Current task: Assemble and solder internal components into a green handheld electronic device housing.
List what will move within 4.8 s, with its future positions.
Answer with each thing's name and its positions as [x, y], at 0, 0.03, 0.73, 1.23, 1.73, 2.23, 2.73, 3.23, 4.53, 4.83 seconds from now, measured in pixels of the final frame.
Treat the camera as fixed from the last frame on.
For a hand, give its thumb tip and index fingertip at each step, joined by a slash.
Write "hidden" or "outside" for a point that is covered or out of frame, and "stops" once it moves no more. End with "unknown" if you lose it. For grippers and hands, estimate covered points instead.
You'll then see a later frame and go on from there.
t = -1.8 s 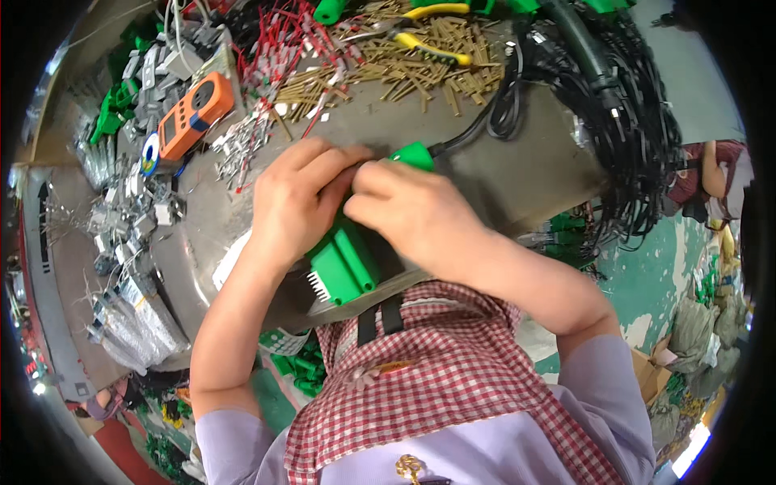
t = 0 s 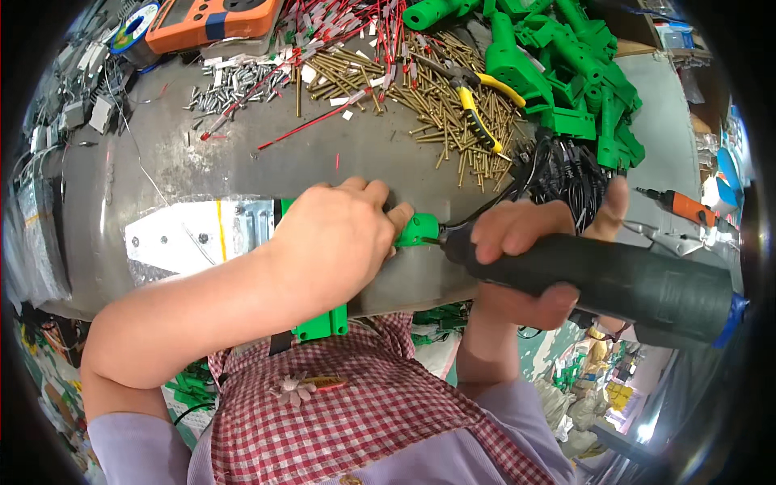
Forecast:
green corded device with wrapped metal plate: [325, 261] [325, 258] [356, 245] [362, 247] [355, 229] [353, 234] [337, 238] [325, 236] [307, 242] [307, 242]
black electric screwdriver: [594, 276] [593, 275] [565, 396] [508, 430] [494, 419] [474, 427] [437, 467] [426, 468] [435, 460] [420, 461]
left hand: [380, 250]/[396, 205] [379, 250]/[396, 205] [409, 207]/[420, 170] [407, 219]/[422, 168] [347, 257]/[362, 159] [345, 257]/[364, 167] [286, 277]/[296, 232] [283, 280]/[270, 260] [172, 124]/[165, 146] [246, 173]/[230, 154]
right hand: [563, 284]/[585, 149] [558, 290]/[584, 152] [562, 451]/[645, 259] [446, 449]/[535, 295] [445, 431]/[510, 295] [428, 447]/[415, 340] [387, 476]/[374, 393] [378, 471]/[399, 357] [386, 463]/[516, 331] [385, 463]/[504, 349]

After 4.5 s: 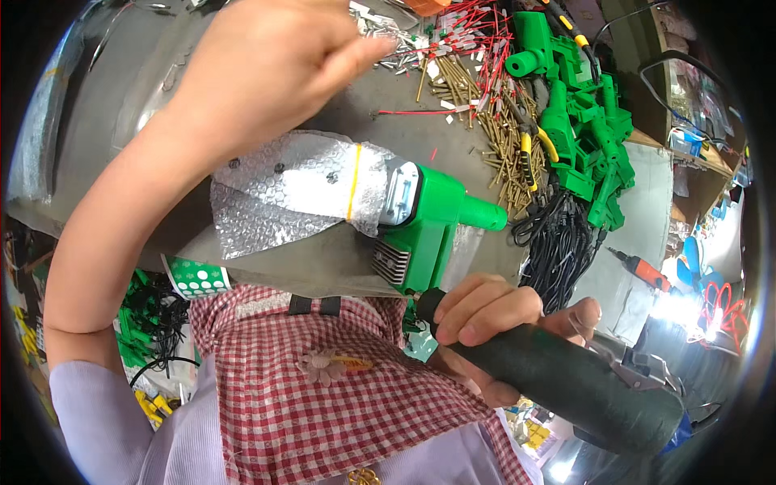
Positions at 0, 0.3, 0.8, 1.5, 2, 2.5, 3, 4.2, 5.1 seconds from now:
green corded device with wrapped metal plate: [429, 216] [429, 216] [428, 221] [424, 221] [413, 250] [414, 257] [421, 249] [425, 244] [414, 245]
black electric screwdriver: [564, 376] [560, 375] [557, 364] [560, 376] [612, 287] [636, 274] [546, 256] [519, 248] [523, 268]
left hand: [341, 42]/[313, 58] [378, 131]/[376, 106] [364, 216]/[441, 198] [355, 221]/[439, 198] [363, 256]/[423, 245] [366, 250]/[426, 242] [359, 263]/[403, 178] [364, 267]/[410, 147] [356, 262]/[392, 181]
right hand: [484, 414]/[603, 292] [489, 412]/[602, 299] [498, 415]/[598, 319] [517, 403]/[601, 269] [544, 332]/[602, 206] [535, 304]/[582, 155] [585, 270]/[579, 234] [553, 256]/[551, 231] [568, 272]/[563, 242]

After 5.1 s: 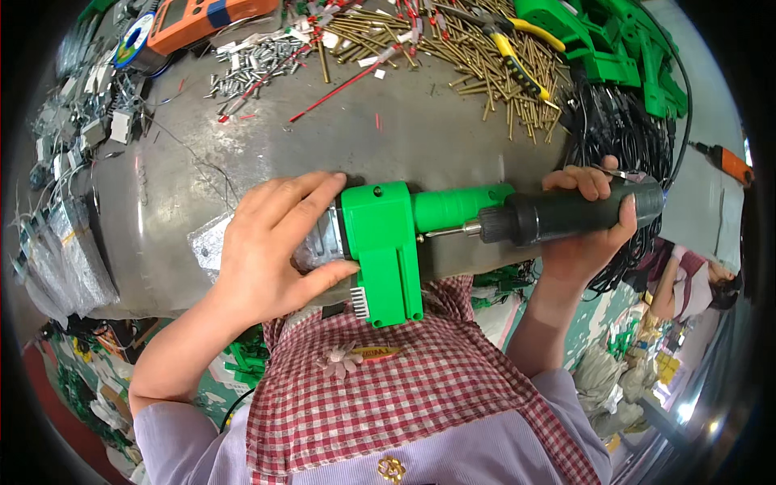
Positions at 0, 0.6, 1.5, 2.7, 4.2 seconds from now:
green corded device with wrapped metal plate: [381, 236] [373, 238] [380, 240] [403, 256] [407, 221]
black electric screwdriver: [564, 212] [553, 223] [550, 235] [641, 140] [641, 140]
yellow-handled pliers: [512, 46] [512, 46] [512, 46] [512, 46] [565, 221]
left hand: [345, 266]/[338, 178] [341, 266]/[334, 183] [355, 273]/[342, 186] [306, 265]/[320, 195] [310, 249]/[315, 174]
right hand: [633, 201]/[614, 159] [625, 217]/[609, 170] [620, 235]/[609, 191] [424, 203]/[406, 165] [556, 240]/[563, 244]

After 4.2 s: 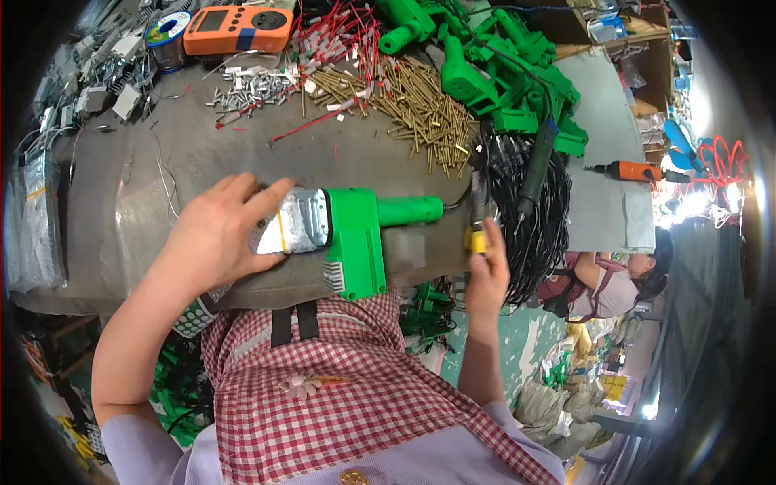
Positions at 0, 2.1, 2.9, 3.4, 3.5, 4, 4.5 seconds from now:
green corded device with wrapped metal plate: [353, 228] [155, 396] [99, 319] [81, 310] [86, 303] [145, 297] [110, 308]
yellow-handled pliers: [478, 233] [459, 125] stops
black ring gasket: hidden hidden hidden [413, 52] [406, 59] [412, 80] [405, 91]
right hand: [472, 251]/[479, 255] [318, 4]/[317, 4] [415, 35]/[415, 27] [424, 66]/[423, 56] [415, 71]/[415, 61] [424, 95]/[426, 83] [417, 102]/[418, 94]

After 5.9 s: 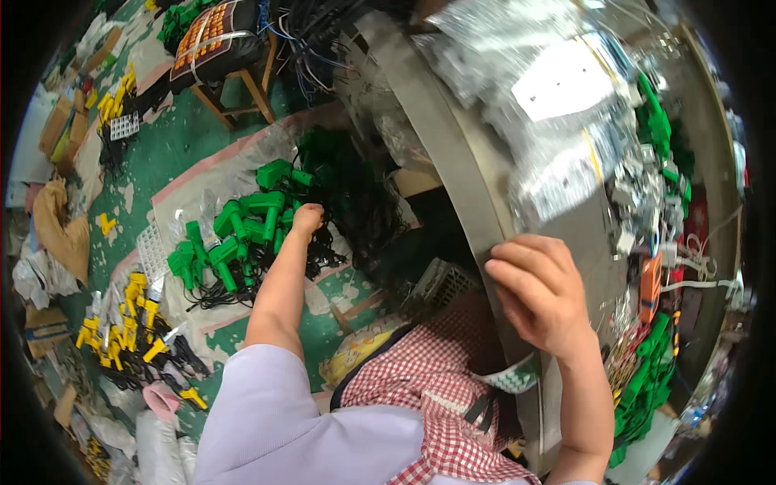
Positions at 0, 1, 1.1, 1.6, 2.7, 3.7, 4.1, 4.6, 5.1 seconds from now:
bubble-wrapped metal heating plate: [564, 176] hidden hidden hidden hidden hidden hidden hidden [607, 174]
left hand: [321, 209]/[323, 207] [362, 207]/[361, 203] [367, 219]/[366, 214] [299, 181]/[285, 187] [344, 204]/[343, 202] [393, 196]/[380, 189] [360, 217]/[352, 212] [376, 224]/[369, 211] [550, 167]/[572, 128]
right hand: [506, 286]/[501, 262] [495, 298]/[483, 284] [494, 299]/[482, 285] [500, 311]/[493, 293] [492, 303]/[486, 287] [523, 355]/[525, 336] [512, 327]/[517, 301] [489, 298]/[479, 275] [476, 352]/[479, 334]

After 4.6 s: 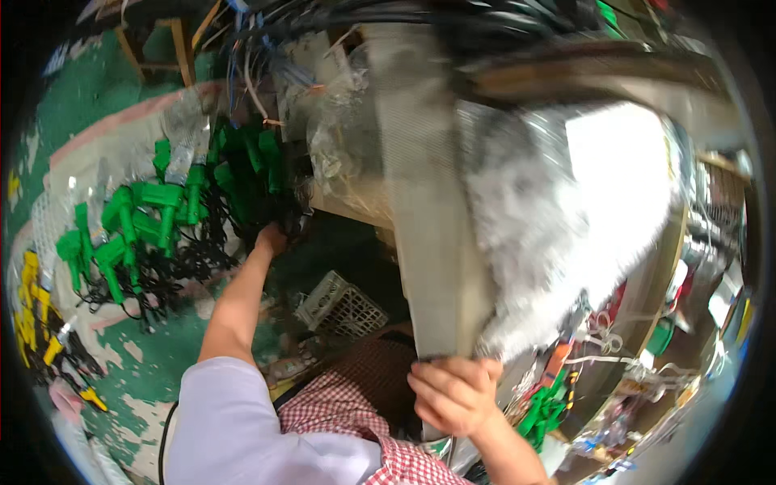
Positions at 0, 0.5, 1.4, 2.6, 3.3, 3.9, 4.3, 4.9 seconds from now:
black ring gasket: hidden [536, 437] [491, 452] stops
bubble-wrapped metal heating plate: hidden [541, 289] [469, 414] [494, 434] [485, 440] stops
left hand: [276, 236]/[270, 220] [519, 302]/[558, 275] [450, 435]/[475, 424] [476, 449]/[509, 429] [498, 434]/[509, 425] [530, 414]/[531, 397] [517, 418]/[520, 400] [514, 429]/[523, 404]
right hand: [420, 396]/[414, 378] [410, 448]/[420, 445] [460, 442]/[472, 442] [520, 422]/[535, 417] [497, 411]/[517, 408] [474, 451]/[473, 451] [482, 441]/[486, 441] [511, 447]/[518, 442]

